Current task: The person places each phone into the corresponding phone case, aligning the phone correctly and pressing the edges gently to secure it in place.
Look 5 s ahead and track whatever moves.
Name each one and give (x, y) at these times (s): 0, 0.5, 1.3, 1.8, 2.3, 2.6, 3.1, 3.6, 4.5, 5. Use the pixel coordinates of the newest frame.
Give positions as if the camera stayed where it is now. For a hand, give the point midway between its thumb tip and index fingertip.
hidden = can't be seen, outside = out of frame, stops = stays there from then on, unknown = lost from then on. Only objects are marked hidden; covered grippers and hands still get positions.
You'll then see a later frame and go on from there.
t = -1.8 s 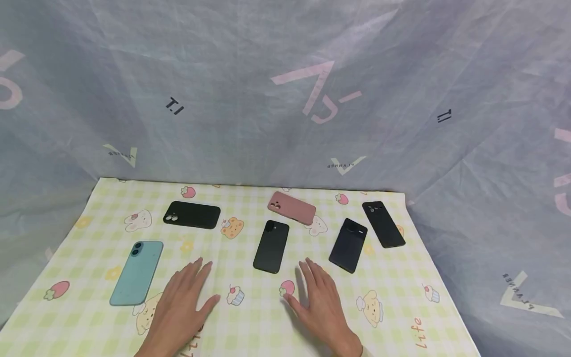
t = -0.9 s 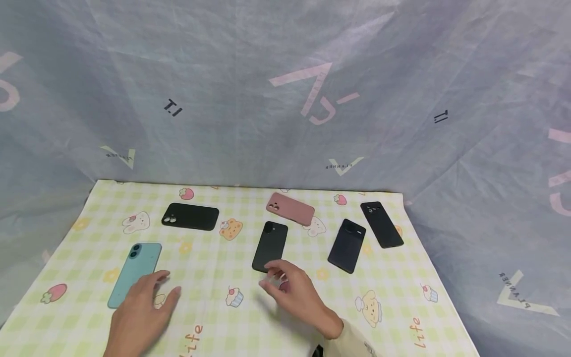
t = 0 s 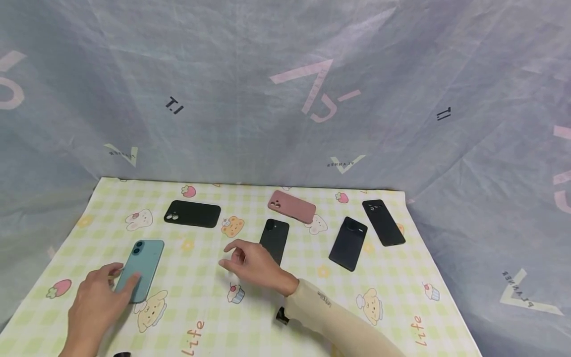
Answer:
left hand: (129, 271) (126, 266) (128, 268) (132, 269) (134, 270) (133, 271) (132, 271) (134, 270) (128, 260) (125, 262)
right hand: (222, 259) (207, 247) (195, 219) (199, 212) (199, 217) (199, 215) (200, 214) (198, 215) (201, 217) (205, 223)

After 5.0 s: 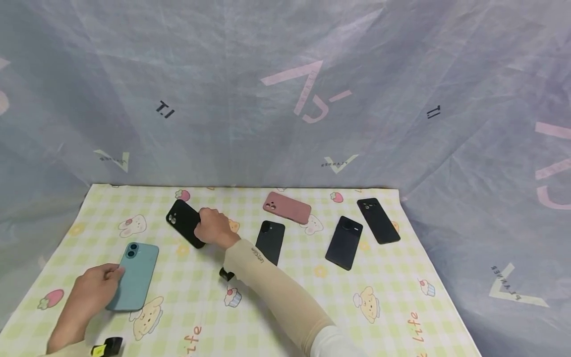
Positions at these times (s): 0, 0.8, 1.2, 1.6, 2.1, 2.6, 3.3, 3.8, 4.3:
teal phone: (133, 277) (130, 280) (131, 280) (134, 275) (137, 271) (139, 269) (145, 268) (147, 268) (152, 269)
black phone case: (188, 223) (186, 237) (183, 244) (182, 250) (176, 256) (166, 262) (156, 268) stops
left hand: (118, 269) (114, 274) (114, 272) (115, 268) (118, 265) (125, 261) (131, 259) stops
right hand: (200, 226) (196, 234) (195, 241) (194, 248) (187, 257) (175, 265) (165, 273) stops

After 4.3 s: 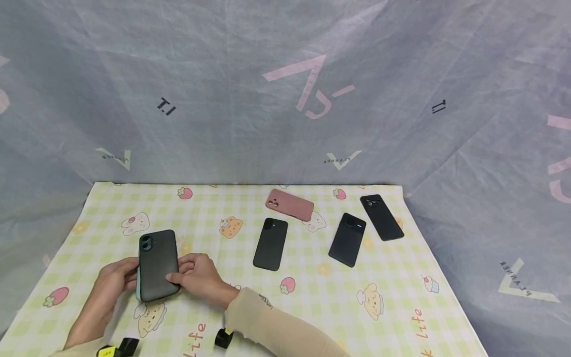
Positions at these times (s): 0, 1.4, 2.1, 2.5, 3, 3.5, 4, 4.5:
teal phone: (155, 267) (159, 266) (160, 272) (159, 279) (158, 289) (159, 288) (159, 286) (156, 275)
black phone case: (159, 266) (159, 266) (160, 272) (159, 279) (158, 289) (159, 288) (159, 286) (156, 275)
left hand: (136, 257) (149, 254) (142, 254) (133, 251) (141, 257) (140, 258) (140, 258) (128, 255)
right hand: (168, 272) (165, 273) (165, 277) (167, 285) (169, 292) (168, 290) (172, 288) (170, 274)

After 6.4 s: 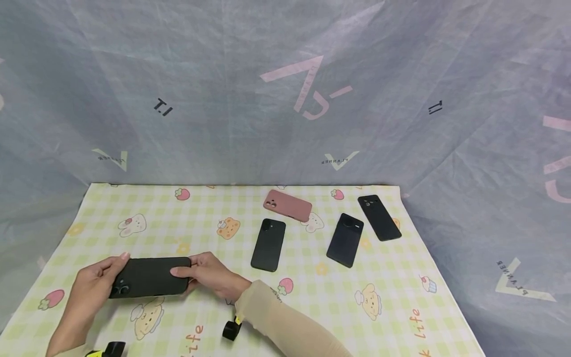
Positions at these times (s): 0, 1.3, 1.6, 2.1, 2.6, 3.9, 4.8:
teal phone: (151, 278) (154, 273) (155, 270) (154, 267) (155, 262) stops
black phone case: (151, 278) (154, 273) (155, 270) (154, 267) (155, 262) stops
right hand: (170, 273) (174, 268) (175, 267) (173, 263) stops

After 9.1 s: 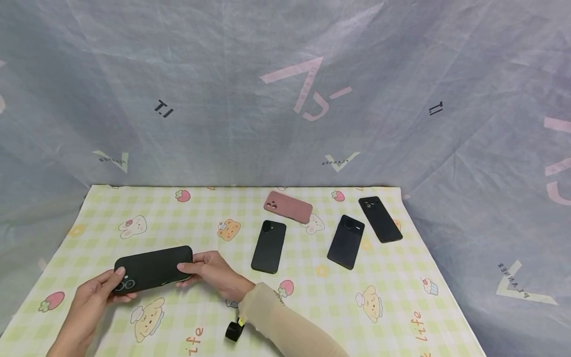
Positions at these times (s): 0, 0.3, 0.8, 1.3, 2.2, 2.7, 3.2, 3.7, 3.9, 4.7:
right hand: (175, 267) (176, 266) (177, 263) (178, 271) (175, 275) (174, 274) (174, 273) (173, 281) stops

